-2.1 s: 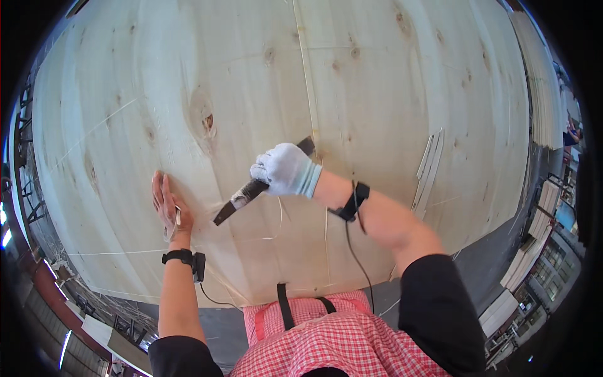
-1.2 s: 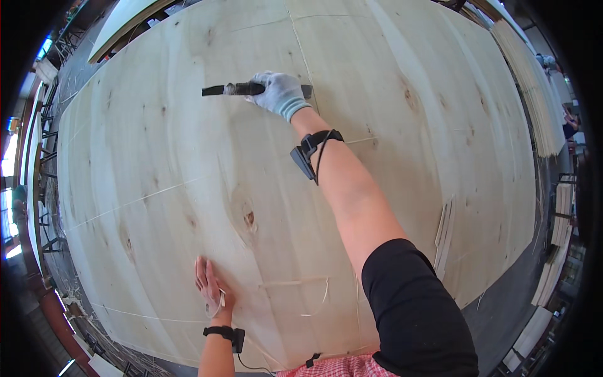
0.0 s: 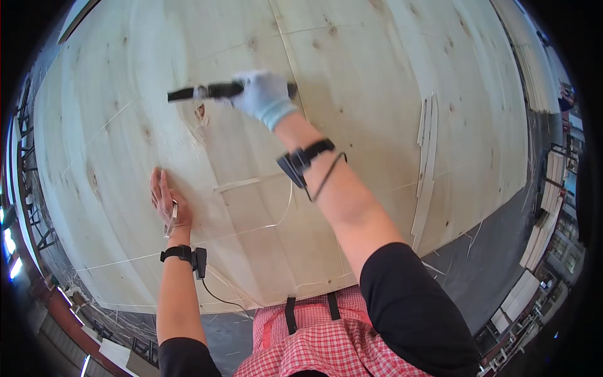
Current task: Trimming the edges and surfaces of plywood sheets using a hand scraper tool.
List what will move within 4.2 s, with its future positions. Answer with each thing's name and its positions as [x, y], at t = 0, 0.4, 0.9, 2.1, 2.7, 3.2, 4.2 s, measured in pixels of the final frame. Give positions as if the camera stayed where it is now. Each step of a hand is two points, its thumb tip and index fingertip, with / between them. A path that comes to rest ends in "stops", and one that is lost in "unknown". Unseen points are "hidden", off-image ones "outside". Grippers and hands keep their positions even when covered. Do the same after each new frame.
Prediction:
metal hand scraper with taped handle: [233, 90] [270, 162] [278, 178] [240, 144] [382, 54] [382, 89] [334, 107]
thin ring of white tape: [172, 217] [174, 216] [174, 217] [173, 218] [171, 211] [273, 116] [182, 225]
long thin wood sliver: [286, 52] [286, 52] [286, 52] [286, 52] [286, 52] [275, 33] [167, 110]
left hand: [169, 191]/[164, 170] [170, 193]/[165, 171] [170, 192]/[165, 170] [170, 193]/[164, 171] [167, 184]/[159, 168] [298, 92]/[309, 94] [175, 190]/[176, 186]
right hand: [227, 103]/[238, 93] [277, 165]/[278, 156] [280, 173]/[280, 164] [242, 135]/[237, 126] [367, 41]/[371, 56] [367, 86]/[369, 97] [329, 95]/[331, 102]

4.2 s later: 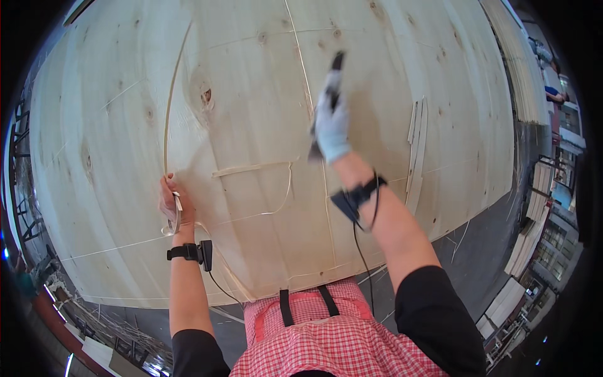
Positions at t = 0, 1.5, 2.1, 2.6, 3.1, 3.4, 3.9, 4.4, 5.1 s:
metal hand scraper with taped handle: [327, 104] [352, 272] [392, 237] [350, 158] [355, 163] [350, 193] [361, 189] [366, 211] [359, 233]
thin ring of white tape: [173, 213] [251, 210] [246, 274] [194, 280] [196, 274] [192, 275] [189, 272] stops
left hand: [169, 178]/[169, 174] [269, 188]/[275, 170] [245, 261]/[242, 246] [188, 255]/[183, 242] [191, 252]/[187, 238] [188, 256]/[183, 243] [187, 249]/[182, 237] stops
right hand: [323, 93]/[324, 100] [345, 277]/[355, 271] [394, 234]/[387, 229] [352, 146]/[373, 136] [363, 149]/[378, 141] [347, 180]/[363, 170] [371, 179]/[390, 173] [377, 204]/[394, 200] [364, 224]/[365, 216]

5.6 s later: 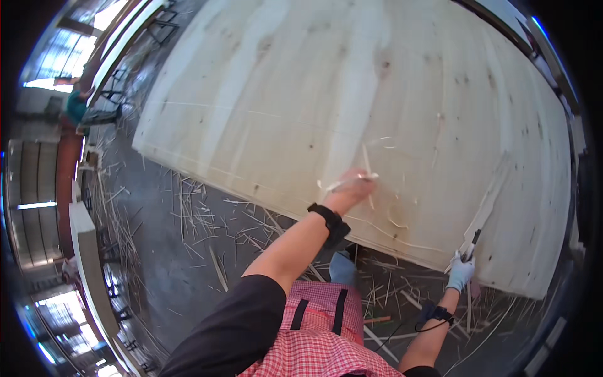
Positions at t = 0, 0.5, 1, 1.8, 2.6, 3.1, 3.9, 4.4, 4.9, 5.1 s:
metal hand scraper with taped handle: [468, 254] [296, 221] [166, 177] [137, 135] [160, 122] [164, 115] [130, 151] [174, 128] [151, 134] [151, 108]
bunch of long veneer strips: [486, 207] [308, 153] [168, 131] [186, 91] [186, 91] [186, 91] [186, 91] [186, 91] [157, 106] [158, 88]
thin ring of white tape: [349, 183] [149, 251] [121, 251] [126, 149] [143, 152] [136, 144] hidden hidden hidden [118, 65]
left hand: [374, 182]/[366, 185] [159, 237]/[161, 241] [125, 235]/[129, 235] [134, 147]/[137, 150] [150, 147]/[152, 151] [145, 137]/[145, 140] [133, 163]/[137, 164] [125, 161]/[127, 162] [105, 87]/[109, 86] [122, 60]/[126, 60]
right hand: [462, 250]/[470, 252] [293, 228]/[296, 220] [162, 182]/[167, 177] [132, 140]/[135, 141] [161, 115]/[162, 118] [164, 109]/[166, 112] [124, 157]/[130, 155] [170, 130]/[174, 132] [150, 132]/[152, 135] [152, 105]/[154, 105]

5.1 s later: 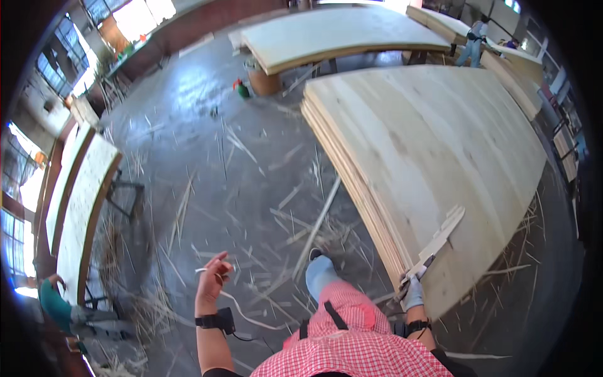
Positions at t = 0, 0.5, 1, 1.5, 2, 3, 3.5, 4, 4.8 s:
metal hand scraper with taped handle: [416, 274] [354, 145] [348, 144] [346, 93] [299, 17] [369, 9] [441, 79] [387, 72] [366, 54]
bunch of long veneer strips: [439, 238] [390, 133] [378, 125] [377, 76] [297, 7] outside [464, 87] [436, 89] [400, 73]
large thin plywood veneer sheet: [339, 33] [339, 33] [339, 33] [339, 33] [333, 42] [338, 20] [442, 87] [475, 115] [469, 118]
thin ring of white tape: [207, 271] [173, 237] [218, 89] [251, 78] [252, 61] [297, 41] [369, 36] [412, 30] [420, 37]
left hand: [214, 258]/[223, 253] [176, 219]/[182, 223] [224, 85]/[226, 83] [262, 76]/[261, 77] [263, 60]/[265, 61] [304, 38]/[303, 39] [376, 35]/[380, 40] [420, 31]/[421, 36] [427, 43]/[423, 44]
right hand: [409, 273]/[408, 271] [360, 134]/[353, 138] [352, 135]/[345, 141] [352, 89]/[349, 91] [295, 17]/[297, 18] [365, 8]/[369, 12] [438, 76]/[439, 84] [393, 74]/[393, 78] [370, 54]/[364, 56]

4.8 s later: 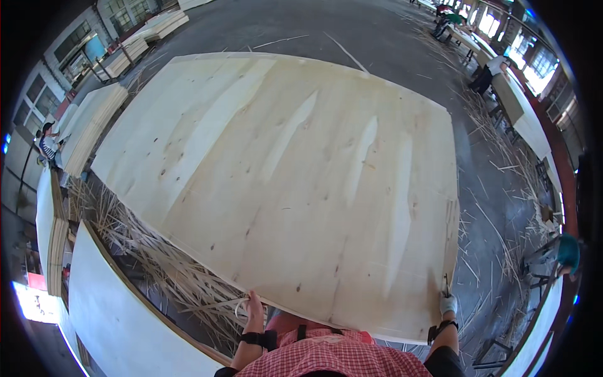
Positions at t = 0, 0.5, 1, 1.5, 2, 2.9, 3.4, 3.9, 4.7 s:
metal hand scraper with taped handle: [447, 293] [447, 289] [432, 326] [383, 297] [376, 247] [370, 249] [385, 203] [341, 241] [271, 232]
bunch of long veneer strips: [451, 243] [453, 242] [443, 277] [398, 229] [324, 196] [324, 196] [324, 196] [324, 196] [281, 197]
large thin plywood veneer sheet: [292, 174] [315, 175] [305, 191] [308, 173] stops
thin ring of white tape: [243, 308] [242, 292] [240, 294] [230, 257] [271, 208] [270, 205] [280, 211] [247, 232] [97, 208]
left hand: [249, 289]/[255, 293] [252, 276]/[257, 281] [250, 280]/[255, 285] [251, 259]/[249, 266] [280, 197]/[276, 186] [277, 194]/[277, 183] [285, 199]/[280, 187] [260, 227]/[263, 215] [105, 194]/[106, 191]
right hand: [441, 292]/[444, 295] [443, 286]/[445, 289] [425, 323]/[424, 325] [378, 289]/[376, 290] [370, 245]/[369, 251] [369, 245]/[372, 250] [378, 206]/[380, 207] [337, 243]/[340, 245] [266, 225]/[269, 229]

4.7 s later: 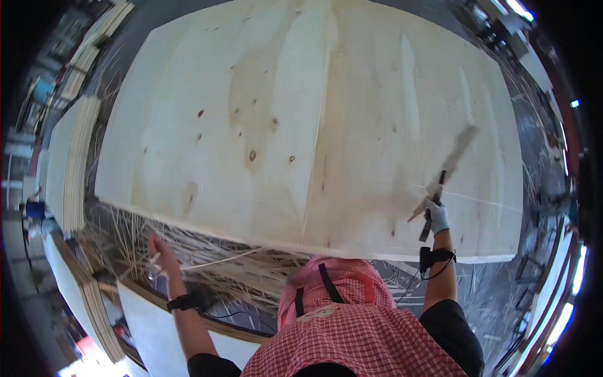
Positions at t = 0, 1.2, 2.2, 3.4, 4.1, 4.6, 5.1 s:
metal hand scraper with taped handle: [433, 205] [319, 105] [351, 105] [362, 154] [322, 186] [311, 250] [278, 166]
bunch of long veneer strips: [447, 170] [360, 150] stops
thin ring of white tape: [154, 267] [299, 107] [238, 146] [213, 171] [202, 197] stops
short reddish wood sliver: hidden hidden [317, 155] [219, 148] hidden hidden hidden
left hand: [157, 239]/[154, 231] [317, 96]/[324, 87] [256, 135]/[263, 125] [221, 145]/[227, 154] [217, 185]/[220, 173] stops
right hand: [426, 199]/[427, 202] [313, 109]/[317, 110] [347, 100]/[351, 102] [362, 143]/[363, 146] [319, 184]/[326, 189] [307, 251]/[313, 254] [273, 177]/[280, 171]

